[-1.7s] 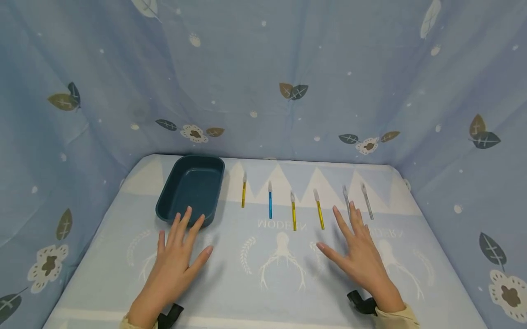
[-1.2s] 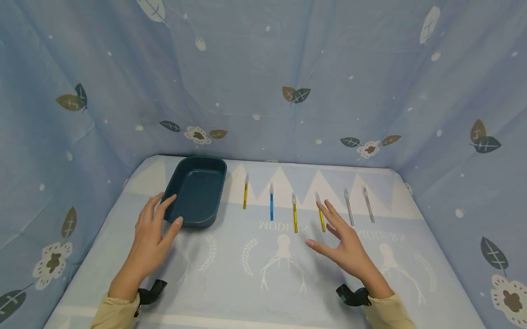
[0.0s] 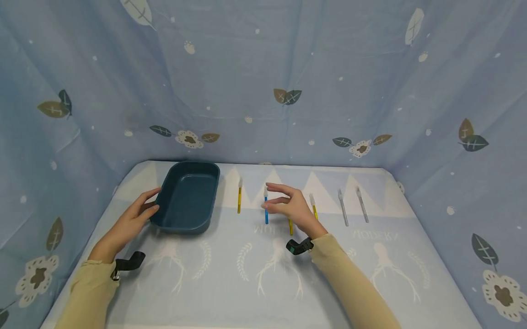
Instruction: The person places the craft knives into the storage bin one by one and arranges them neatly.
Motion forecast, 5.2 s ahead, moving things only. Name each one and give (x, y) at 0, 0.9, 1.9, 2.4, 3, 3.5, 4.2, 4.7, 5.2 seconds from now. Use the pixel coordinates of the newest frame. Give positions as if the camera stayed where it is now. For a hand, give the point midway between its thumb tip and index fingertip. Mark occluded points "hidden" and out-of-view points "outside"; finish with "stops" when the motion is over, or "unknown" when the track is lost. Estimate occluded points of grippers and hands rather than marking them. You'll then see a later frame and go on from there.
gold craft knife: (240, 196) (240, 196) (240, 196) (241, 197) (242, 195) (243, 195) (243, 195) (243, 194) (235, 179)
right hand: (263, 195) (237, 192) (232, 197) (234, 197) (236, 195) (237, 196) (238, 195) (238, 192) (230, 180)

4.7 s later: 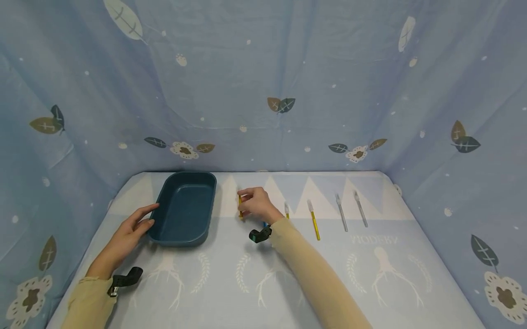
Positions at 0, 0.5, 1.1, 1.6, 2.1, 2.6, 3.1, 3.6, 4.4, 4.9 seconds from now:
gold craft knife: (240, 203) (232, 189) (208, 185) (189, 190) (181, 195) (176, 203) (175, 206) (171, 212) stops
right hand: (235, 201) (226, 189) (201, 185) (182, 190) (174, 194) (169, 201) (166, 207) (165, 208) (163, 204) (160, 195)

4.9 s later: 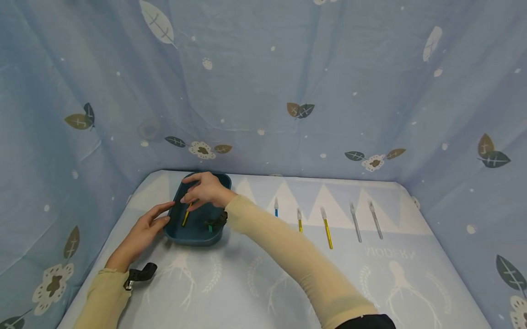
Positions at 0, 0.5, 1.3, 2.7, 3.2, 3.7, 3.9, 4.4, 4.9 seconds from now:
right hand: (179, 192) (190, 187) (245, 178) (273, 211) (271, 216) stops

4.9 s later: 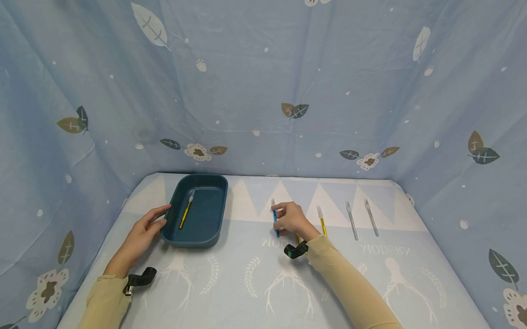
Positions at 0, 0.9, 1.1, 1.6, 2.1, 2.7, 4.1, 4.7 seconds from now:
blue craft knife: (275, 218) (275, 219) (276, 218) (273, 213) (268, 207) (252, 196) (216, 185) (202, 187)
right hand: (270, 220) (271, 219) (271, 218) (269, 213) (263, 206) (248, 195) (210, 183) (196, 187)

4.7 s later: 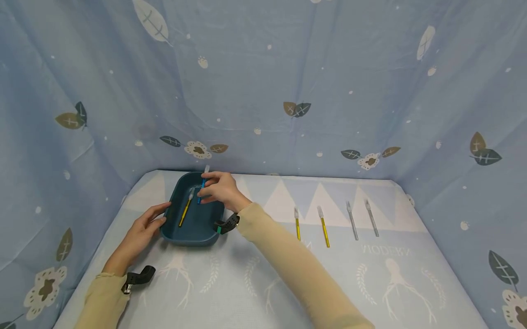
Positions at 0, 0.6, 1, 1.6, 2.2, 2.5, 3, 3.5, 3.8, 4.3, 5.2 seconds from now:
blue craft knife: (203, 186) (199, 191) (197, 196) (192, 206) stops
right hand: (197, 185) (190, 190) (189, 196) (185, 202) (183, 206) (183, 206) (184, 204) (179, 197) (175, 192) (179, 186) (212, 182)

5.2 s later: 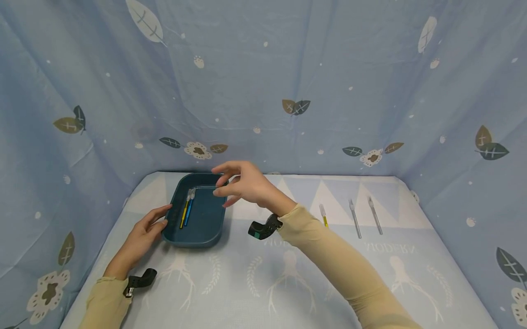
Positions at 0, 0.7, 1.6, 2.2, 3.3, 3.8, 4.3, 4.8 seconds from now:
right hand: (211, 183) (243, 182) (284, 190) (296, 205) (294, 231) stops

